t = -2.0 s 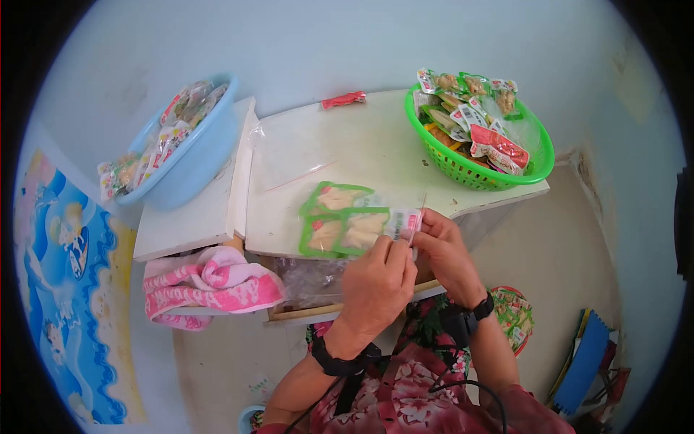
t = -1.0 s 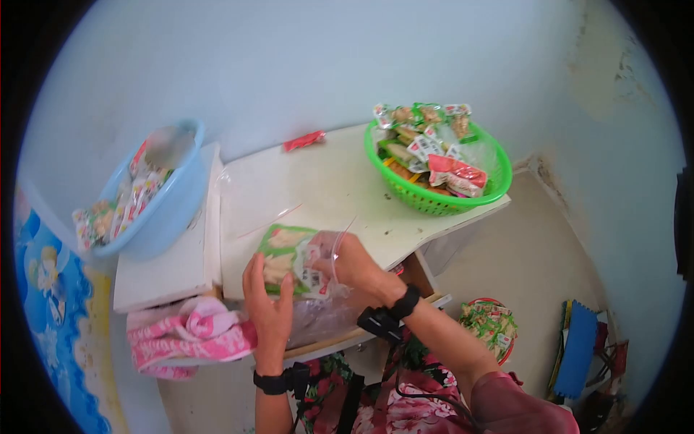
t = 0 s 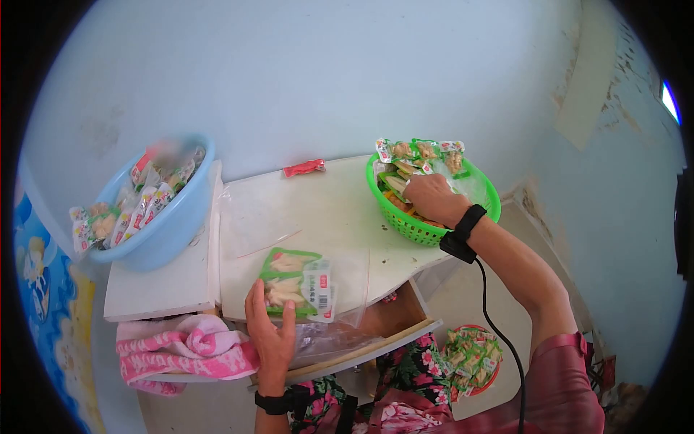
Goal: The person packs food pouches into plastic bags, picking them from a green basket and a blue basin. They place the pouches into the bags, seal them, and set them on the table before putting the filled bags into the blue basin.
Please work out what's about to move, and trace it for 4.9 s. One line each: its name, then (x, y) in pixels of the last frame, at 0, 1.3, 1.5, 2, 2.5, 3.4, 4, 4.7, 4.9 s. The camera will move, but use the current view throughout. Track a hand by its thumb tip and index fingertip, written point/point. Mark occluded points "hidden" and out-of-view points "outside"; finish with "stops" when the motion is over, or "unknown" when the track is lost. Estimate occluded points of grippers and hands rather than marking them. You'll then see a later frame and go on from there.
clear zip bag with green food pouches: (301, 285) (320, 284) (320, 284) (319, 283) (323, 287) (326, 288) (326, 291) (329, 290) (337, 286)
green-edged food pouch: (295, 295) (313, 290) (313, 290) (312, 292) (309, 302) (311, 299) (309, 301) (309, 299) (318, 295)
green-edged food pouch: (399, 187) (419, 276) (421, 277) (380, 295) (324, 272) (317, 268) (318, 265) (319, 262) (321, 261)
pink and white towel: (186, 350) (186, 350) (186, 350) (186, 350) (186, 350) (186, 350) (183, 352) (185, 379) (205, 393)
left hand: (288, 305)/(260, 281) (364, 311)/(339, 282) (367, 296)/(356, 269) (362, 292)/(365, 285) (384, 294)/(385, 289) (360, 331)/(361, 319) (220, 369)/(206, 352) outside/(250, 428) outside
right hand: (417, 198)/(417, 196) (447, 286)/(443, 276) (447, 289)/(440, 285) (407, 287)/(397, 285) (360, 276)/(353, 260) (379, 287)/(371, 276) (376, 285)/(370, 282) (372, 290)/(368, 282) (380, 290)/(376, 280)

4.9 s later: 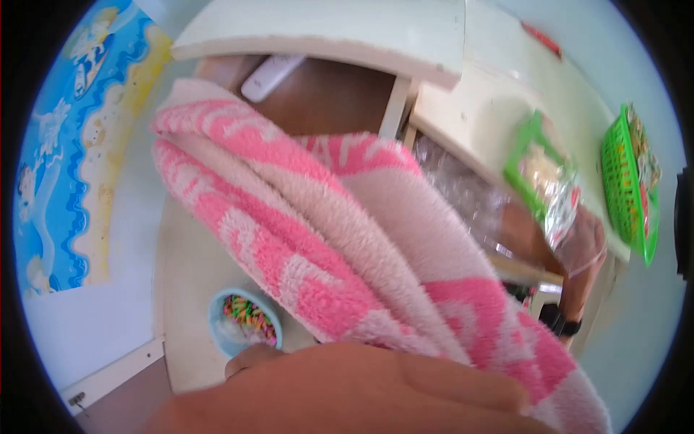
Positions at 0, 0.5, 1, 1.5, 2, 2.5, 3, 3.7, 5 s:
clear zip bag with green food pouches: (551, 187) (550, 184) (551, 181) (548, 183) (539, 174) (545, 185) (545, 185) (546, 184) (543, 175)
green-edged food pouch: (543, 182) (541, 183) (540, 183) (540, 184) (535, 173) (536, 184) (533, 184) (525, 184) (517, 172)
pink and white towel: (352, 255) (356, 240) (365, 238) (403, 236) (367, 255) (333, 228) (407, 254) (448, 220) (448, 220)
left hand: outside (479, 389)/(519, 370) (519, 341)/(551, 313) (555, 334)/(580, 300) (504, 429)/(543, 399) outside/(553, 429) (246, 192)/outside (569, 249)/(611, 196) (608, 236)/(616, 233)
right hand: (578, 227)/(576, 214) (576, 226)/(575, 215) (583, 222)/(580, 210) (586, 222)/(580, 211) (576, 222)/(573, 213) (569, 230)/(574, 211) (583, 222)/(579, 213) (587, 224)/(583, 206) outside

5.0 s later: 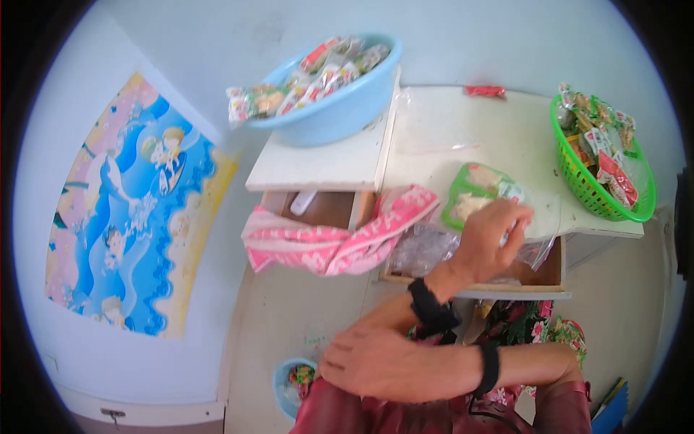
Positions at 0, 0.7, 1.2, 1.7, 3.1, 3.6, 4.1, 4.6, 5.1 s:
clear zip bag with green food pouches: (486, 197) (486, 197) (486, 197) (486, 197) (521, 179) (504, 173) (499, 185) (504, 178) (502, 180)

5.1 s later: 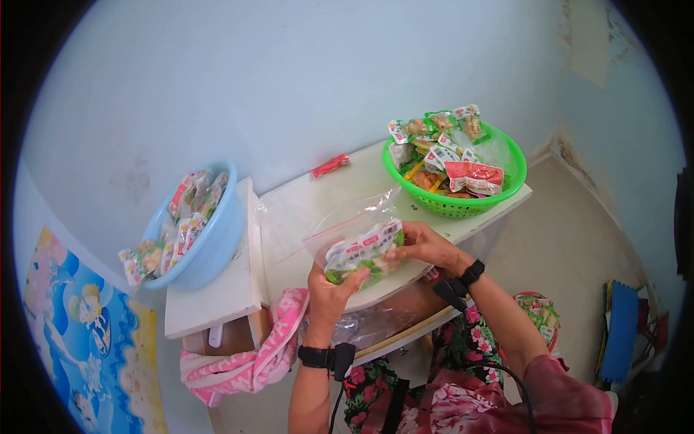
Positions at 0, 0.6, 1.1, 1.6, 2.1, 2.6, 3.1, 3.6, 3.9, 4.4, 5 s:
clear zip bag with green food pouches: (362, 246) (350, 248) (352, 253) (349, 250) (370, 253) (361, 244) (360, 250) (360, 250) (358, 253) (360, 262) (362, 267)
left hand: (366, 270)/(348, 245) (349, 262)/(328, 241) (315, 241)/(315, 240) (289, 232)/(291, 228) (359, 197)/(354, 187) (302, 227)/(297, 225) (316, 239)/(320, 230) (311, 240)/(318, 236) (307, 242)/(313, 237) (314, 246)/(296, 225) (338, 271)/(325, 254)
right hand: (389, 257)/(375, 234) (379, 248)/(369, 233) (378, 222)/(369, 216) (384, 183)/(374, 190) (381, 187)/(371, 190) (391, 184)/(379, 187) (393, 182)/(380, 186) (387, 215)/(374, 217) (383, 215)/(374, 224) (379, 220)/(390, 233) (386, 238)/(396, 251)

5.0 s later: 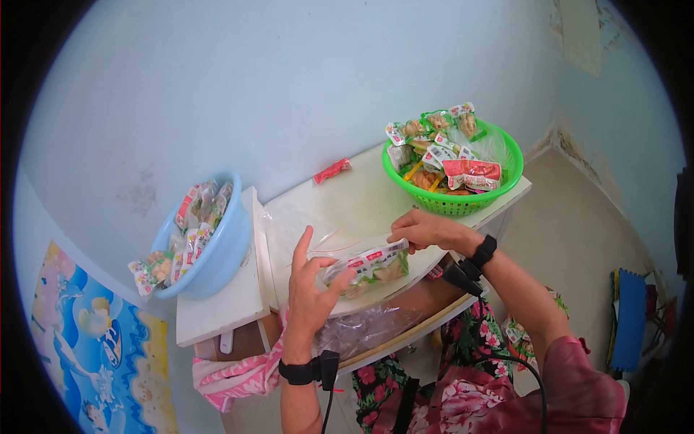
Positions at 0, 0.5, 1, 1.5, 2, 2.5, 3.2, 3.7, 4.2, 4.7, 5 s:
clear zip bag with green food pouches: (367, 268) (367, 268) (377, 261) (219, 171) (173, 185) (185, 206) stops
pink and white towel: (249, 373) (249, 373) (249, 373) (249, 373) (249, 373) (249, 373) (249, 373) (249, 373) (249, 373) (249, 373) (271, 347)
empty clear zip bag: hidden hidden hidden hidden hidden hidden hidden (367, 324) (376, 319) (431, 279) (410, 289)
left hand: (343, 272)/(329, 257) (361, 295)/(344, 267) (361, 296)/(312, 261) (366, 306)/(326, 264) (364, 309)/(336, 268) (361, 307)/(350, 274) (358, 310)/(352, 285) (354, 349)/(339, 346) (368, 328)/(378, 327) (389, 342)/(377, 324) (316, 351)/(288, 331)
right hand: (388, 238)/(399, 250) (369, 244)/(371, 223) (369, 241)/(382, 240) (210, 144)/(219, 159) (159, 174)/(169, 182) (171, 198)/(191, 192) (283, 226)/(276, 221) (438, 313)/(431, 311) (446, 314)/(436, 308) (441, 280)/(434, 288) (431, 293)/(425, 297)

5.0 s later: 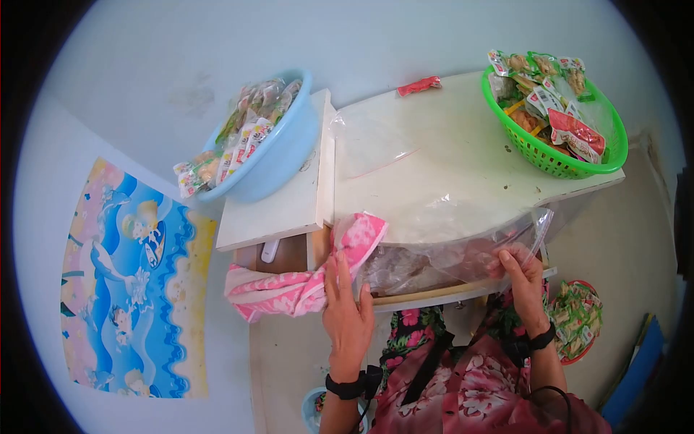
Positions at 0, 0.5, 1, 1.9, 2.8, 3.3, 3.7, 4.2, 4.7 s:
pink and white towel: (309, 282) (324, 296) (329, 292) stops
empty clear zip bag: (483, 241) (469, 249) (469, 254) (462, 249) (440, 200) (417, 208) (418, 208) (419, 208) (415, 192)
left hand: (362, 284)/(337, 255) (354, 323)/(348, 325) (445, 327)/(439, 305) (409, 249)/(419, 247) (381, 189)/(365, 172) (458, 219)/(457, 220) (453, 221)/(456, 220) (445, 222)/(448, 224) (431, 203)/(425, 192)
right hand: (504, 254)/(495, 256) (495, 263)/(487, 264) (496, 261)/(489, 252) (512, 255)/(503, 247) (498, 222)/(495, 229) (462, 239)/(469, 232) (460, 236)/(464, 222) (465, 230)/(464, 231) (483, 202)/(483, 192)

